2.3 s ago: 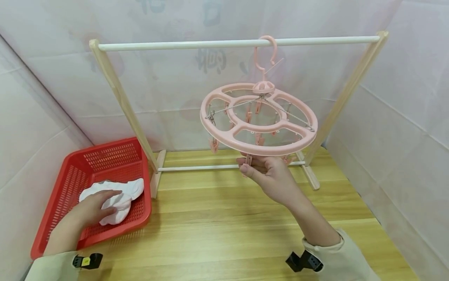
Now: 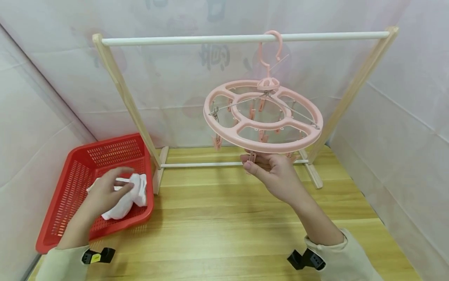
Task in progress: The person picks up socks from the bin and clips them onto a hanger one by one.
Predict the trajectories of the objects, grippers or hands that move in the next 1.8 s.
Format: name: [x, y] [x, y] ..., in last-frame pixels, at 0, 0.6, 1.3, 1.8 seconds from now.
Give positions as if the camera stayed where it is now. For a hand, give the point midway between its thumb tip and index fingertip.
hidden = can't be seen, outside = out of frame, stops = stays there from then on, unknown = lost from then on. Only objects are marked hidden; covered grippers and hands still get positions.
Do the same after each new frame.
white sock: [134, 189] [136, 197] [135, 181] [152, 176]
left hand: [138, 177] [142, 200] [140, 176] [158, 166]

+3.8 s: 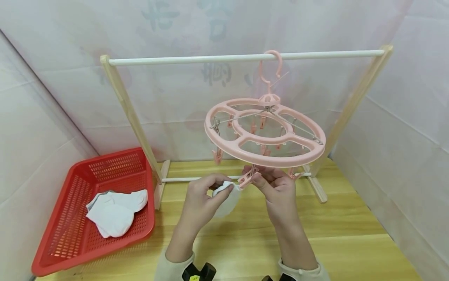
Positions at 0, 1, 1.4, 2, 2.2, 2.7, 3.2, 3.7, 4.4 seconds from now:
white sock: [227, 199] [231, 198] [231, 199] [245, 201] [247, 203] [254, 201] [250, 196] stops
left hand: [238, 187] [245, 188] [245, 189] [250, 174] [257, 162] [255, 159] [250, 159] [245, 160] [251, 165]
right hand: [261, 171] [257, 176] [256, 175] [251, 177] [250, 178] [252, 180] [278, 181] [309, 161] [298, 160]

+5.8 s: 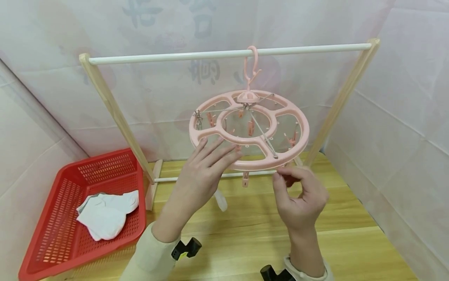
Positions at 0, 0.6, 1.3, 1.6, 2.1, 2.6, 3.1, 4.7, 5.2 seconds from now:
left hand: [240, 158] [238, 157] [239, 159] [239, 159] [242, 158] [218, 168] [148, 178] [107, 211] unknown
right hand: [283, 172] [251, 177] [247, 183] [247, 183] [251, 182] stops

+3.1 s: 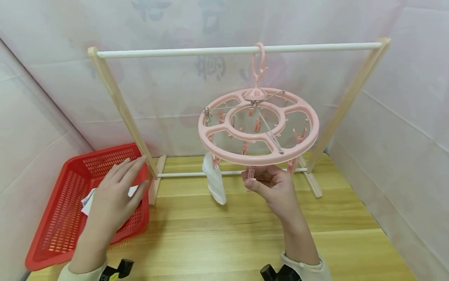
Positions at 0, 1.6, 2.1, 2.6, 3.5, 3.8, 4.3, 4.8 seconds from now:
white sock: [88, 204] [110, 204] [110, 204] [110, 204] [110, 189] [119, 181] [151, 175] [180, 180]
left hand: [152, 173] [111, 204] unknown

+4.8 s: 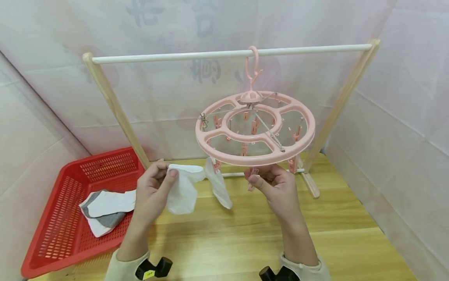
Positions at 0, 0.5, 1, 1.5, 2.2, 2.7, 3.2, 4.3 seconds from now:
white sock: [183, 187] [202, 190] [220, 195] [230, 199] [231, 202] [235, 201] [234, 203] [242, 204]
left hand: [180, 171] [201, 175] [224, 186] [235, 193] [239, 194] [242, 192] [241, 192] [248, 165]
right hand: [259, 175] [260, 174] [263, 171] [259, 171] [253, 175] [253, 175] [250, 176] [249, 177]

